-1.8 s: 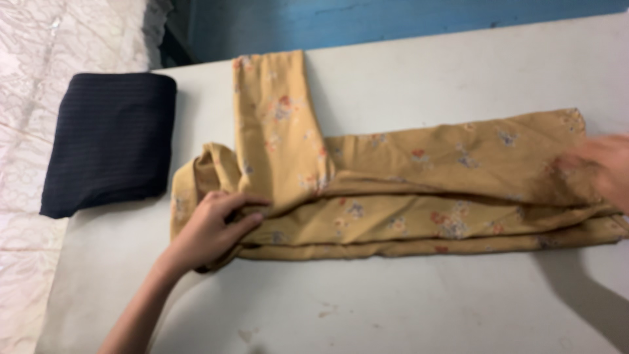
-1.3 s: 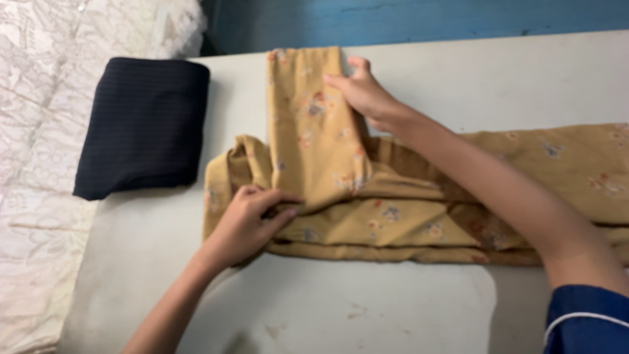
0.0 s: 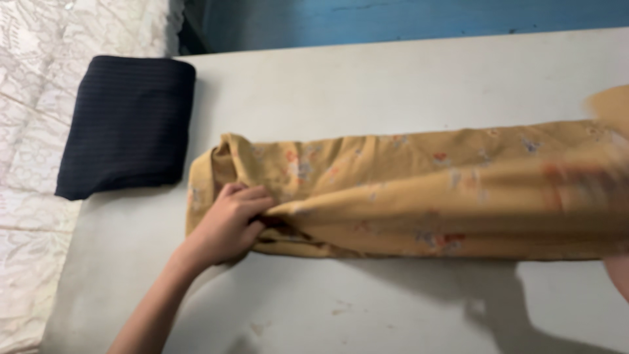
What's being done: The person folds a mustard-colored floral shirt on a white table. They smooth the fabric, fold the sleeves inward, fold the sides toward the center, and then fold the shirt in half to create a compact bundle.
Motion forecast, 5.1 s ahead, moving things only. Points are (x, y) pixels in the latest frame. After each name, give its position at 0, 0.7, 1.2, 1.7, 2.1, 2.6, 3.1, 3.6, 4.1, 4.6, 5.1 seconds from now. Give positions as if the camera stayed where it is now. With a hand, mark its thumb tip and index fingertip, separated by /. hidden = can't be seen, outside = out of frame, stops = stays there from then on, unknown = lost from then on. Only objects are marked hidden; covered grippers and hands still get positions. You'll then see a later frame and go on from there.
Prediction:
mustard floral shirt: (408, 197) (416, 190) (419, 192) (424, 194) (424, 147) (417, 150) (421, 150) (438, 144) (400, 158) (379, 157) (371, 158)
left hand: (260, 223)/(274, 209) (300, 170)/(282, 163) (259, 137)/(236, 144) (345, 201)/(337, 144) (349, 149)/(339, 96) (574, 170)/(599, 103) (576, 170)/(601, 106) outside/(616, 66) (457, 113)/(434, 99) (393, 136)/(383, 101) (359, 137)/(366, 94)
right hand: (587, 141)/(582, 135) outside/(619, 178) outside/(615, 190) (556, 179)/(574, 132) (576, 117)/(597, 75) outside outside outside (471, 161)/(457, 135) (429, 172)/(413, 152) (373, 225)/(373, 179)

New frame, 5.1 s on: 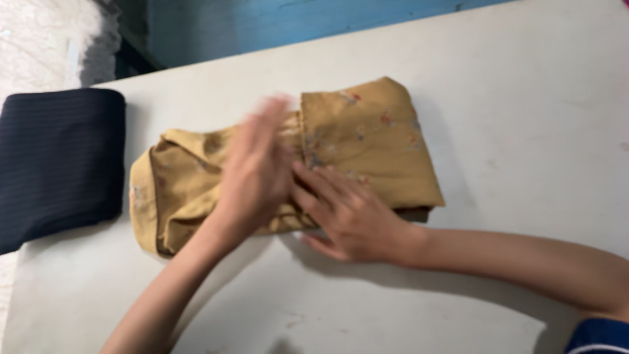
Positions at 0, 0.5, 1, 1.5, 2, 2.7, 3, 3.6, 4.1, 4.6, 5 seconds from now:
mustard floral shirt: (295, 167) (298, 163) (244, 165) (227, 173) (217, 183) (220, 182) (225, 179) (206, 121) (275, 188) (270, 186) (270, 183)
left hand: (283, 148)/(280, 107) (338, 195)/(313, 133) (318, 244)/(310, 195) (305, 231)/(302, 224) (265, 294)/(264, 269) (258, 213)/(220, 153) (261, 210)/(214, 151) (89, 150)/(196, 113) (221, 164)/(218, 141) (282, 219)/(236, 166) (280, 210)/(264, 157)
right hand: (307, 232)/(299, 188) (409, 147)/(429, 96) (264, 147)/(263, 91) (172, 222)/(149, 179) (190, 246)/(172, 193) (261, 186)/(282, 123) (264, 157)/(269, 154) (269, 180)/(239, 118) (295, 292)/(245, 264) (288, 251)/(289, 173) (319, 146)/(325, 138)

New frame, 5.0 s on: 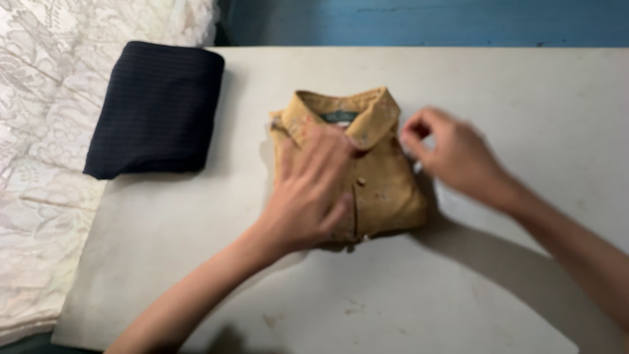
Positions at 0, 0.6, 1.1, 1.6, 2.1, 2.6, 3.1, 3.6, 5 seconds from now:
mustard floral shirt: (344, 169) (345, 167) (349, 167) (345, 174) (317, 182) (219, 266) (147, 255) (126, 250) (133, 256)
left hand: (346, 198)/(345, 143) (388, 245)/(408, 208) (374, 226)/(394, 194) (299, 183)/(279, 164) (270, 158)/(290, 162) (158, 236)/(182, 224) (82, 247)/(101, 238) (60, 239)/(64, 228) (160, 223)/(136, 186)
right hand: (399, 144)/(404, 137) (404, 121)/(396, 124) (407, 117)/(413, 97) (380, 168)/(377, 154) (343, 177)/(345, 157) (250, 277)/(265, 231) (160, 256)/(179, 209) (150, 248)/(176, 189) (172, 270)/(153, 209)

